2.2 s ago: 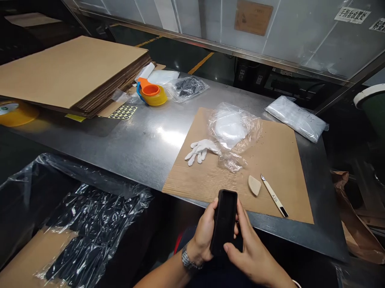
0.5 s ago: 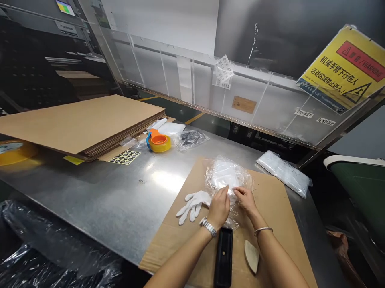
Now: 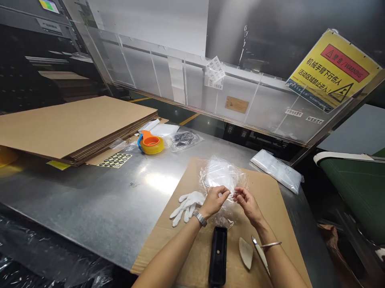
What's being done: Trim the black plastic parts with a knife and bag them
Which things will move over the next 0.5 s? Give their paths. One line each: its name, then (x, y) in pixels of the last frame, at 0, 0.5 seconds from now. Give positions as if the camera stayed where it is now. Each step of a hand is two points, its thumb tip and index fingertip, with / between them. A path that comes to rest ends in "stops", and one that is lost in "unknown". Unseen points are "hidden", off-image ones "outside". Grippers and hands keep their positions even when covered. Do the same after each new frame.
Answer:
small clear plastic bag: (225, 186) (226, 199)
left hand: (232, 190)/(230, 196) (231, 211)/(229, 216)
right hand: (237, 194)/(233, 192) (229, 213)/(234, 218)

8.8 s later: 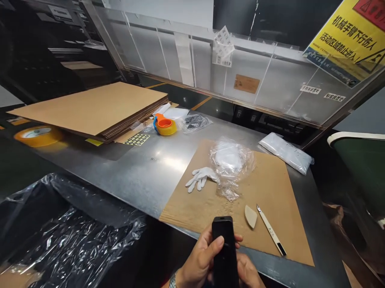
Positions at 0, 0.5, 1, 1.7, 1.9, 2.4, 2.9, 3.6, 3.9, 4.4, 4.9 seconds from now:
black plastic casing: (224, 250) (217, 249) (217, 257) (210, 249) (213, 252) (218, 274) (211, 256) (208, 252) (214, 249) (224, 276) (225, 284)
beige wedge-shaped sponge: (250, 217) (250, 217) (244, 217) (222, 258) (221, 277) (226, 241) (208, 279) (212, 281) (241, 227) (244, 212) (244, 212)
left hand: (224, 236)/(230, 233) (223, 261)/(227, 241) (227, 264)/(228, 246) (209, 224)/(219, 232) (212, 219)/(226, 230) (217, 233)/(227, 228) (209, 224)/(221, 222) (205, 221)/(213, 226) (208, 227)/(209, 214) (227, 271)/(227, 241) (227, 285)/(230, 253)
right hand: (239, 269)/(217, 265) (251, 238)/(244, 232) (242, 220)/(243, 209) (227, 272)/(226, 243) (227, 287)/(222, 258) (231, 255)/(224, 233) (215, 282)/(205, 258) outside/(209, 275) (240, 231)/(240, 216) (232, 262)/(227, 252) (233, 277)/(235, 275)

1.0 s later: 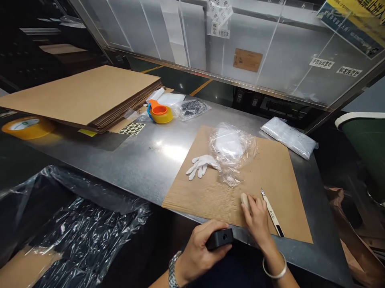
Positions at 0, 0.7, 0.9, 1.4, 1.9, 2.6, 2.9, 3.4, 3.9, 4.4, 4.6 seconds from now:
black plastic casing: (220, 239) (212, 233) (215, 234) (221, 254) (213, 238) (211, 235) (216, 232) (226, 257) (228, 264) (227, 261) (228, 259)
beige wedge-shaped sponge: (245, 202) (225, 241) (224, 257) (228, 225) (211, 259) (215, 260) (243, 210) (245, 197) stops
left hand: (229, 245)/(230, 229) (211, 210)/(221, 217) (213, 204)/(228, 214) (219, 217)/(229, 213) (210, 209)/(223, 206) (207, 206)/(215, 211) (210, 212)/(210, 199) (230, 253)/(229, 224) (230, 265)/(233, 236) (231, 261)/(232, 235) (232, 254)/(235, 236)
right hand: (244, 205)/(245, 194) (229, 254)/(228, 228) (229, 267)/(224, 241) (233, 237)/(226, 218) (219, 262)/(207, 241) (221, 274)/(212, 257) (242, 214)/(241, 201) (234, 244)/(229, 235) (236, 258)/(237, 256) (237, 253)/(234, 249) (236, 254)/(239, 253)

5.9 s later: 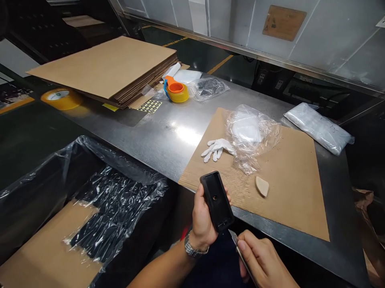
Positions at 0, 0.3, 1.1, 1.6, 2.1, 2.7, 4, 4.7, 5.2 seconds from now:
black plastic casing: (217, 202) (215, 201) (213, 201) (212, 201) (209, 200) (213, 200) (216, 201) (221, 202) (224, 204)
cream utility knife: (244, 258) (241, 254) (239, 251) (237, 253) (242, 247) (262, 242) (266, 241) (246, 243) (260, 239)
left hand: (204, 183)/(223, 185) (201, 184)/(221, 185) (199, 185)/(211, 173) (198, 186)/(209, 173) (193, 186)/(207, 174) (200, 183)/(216, 179) (204, 183)/(223, 184) (211, 184)/(230, 192) (213, 184)/(232, 193)
right hand: (238, 241)/(241, 263) (230, 243)/(238, 264) (227, 242)/(238, 262) (224, 242)/(236, 263) (232, 236)/(235, 256) (246, 236)/(242, 219) (245, 232)/(243, 218) (241, 232)/(232, 229) (242, 233)/(239, 236)

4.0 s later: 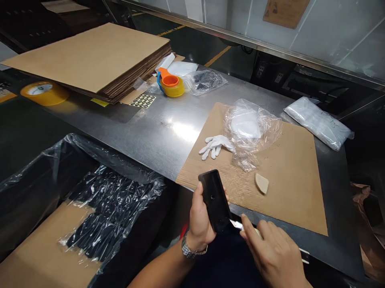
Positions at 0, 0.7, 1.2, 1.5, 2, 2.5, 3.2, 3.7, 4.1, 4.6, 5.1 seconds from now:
black plastic casing: (215, 201) (221, 202) (223, 204) (222, 200) (228, 205) (236, 216) (241, 224) (243, 234) (243, 241) (244, 242) (244, 236)
cream utility knife: (268, 241) (247, 244) (261, 240) (236, 258) (256, 242) (247, 245) (250, 247) (264, 215) (267, 213) (277, 207) (268, 219)
left hand: (202, 182)/(222, 184) (210, 183)/(229, 191) (212, 183)/(232, 192) (209, 184)/(228, 189) (219, 184)/(237, 195) (232, 192)/(244, 210) (240, 200)/(245, 217) (239, 204)/(255, 229) (239, 208)/(259, 241) (242, 207)/(259, 236) (242, 203)/(254, 223)
right hand: (246, 233)/(244, 218) (242, 233)/(233, 230) (242, 233)/(240, 237) (230, 237)/(224, 234) (241, 233)/(236, 232) (235, 233)/(233, 243) (233, 247)/(238, 248) (246, 217)/(246, 200) (250, 213)/(245, 207) (258, 202)/(253, 201) (253, 211)/(248, 201)

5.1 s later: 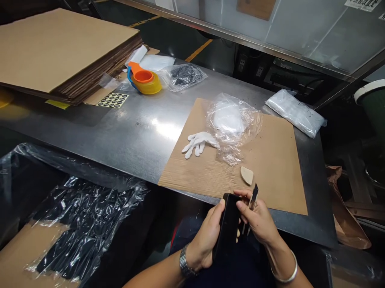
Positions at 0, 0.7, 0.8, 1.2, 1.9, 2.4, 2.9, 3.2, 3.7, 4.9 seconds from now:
cream utility knife: (250, 208) (252, 217) (251, 216) (250, 209) (256, 205) (244, 243) (235, 242) (234, 245) (242, 239) (255, 223)
left hand: (224, 197)/(238, 214) (226, 199)/(237, 210) (227, 201)/(236, 206) (227, 205)/(233, 205) (224, 199)/(244, 219) (226, 199)/(235, 216) (227, 202)/(232, 218) (228, 203)/(232, 217) (230, 203)/(235, 220) unknown
right hand: (236, 203)/(232, 194) (238, 204)/(234, 196) (238, 202)/(234, 195) (240, 196)/(233, 196) (244, 194)/(242, 207) (229, 240)/(227, 246) (226, 241)/(229, 254) (220, 253)/(225, 256) (227, 239)/(228, 248) (254, 219)/(244, 217)

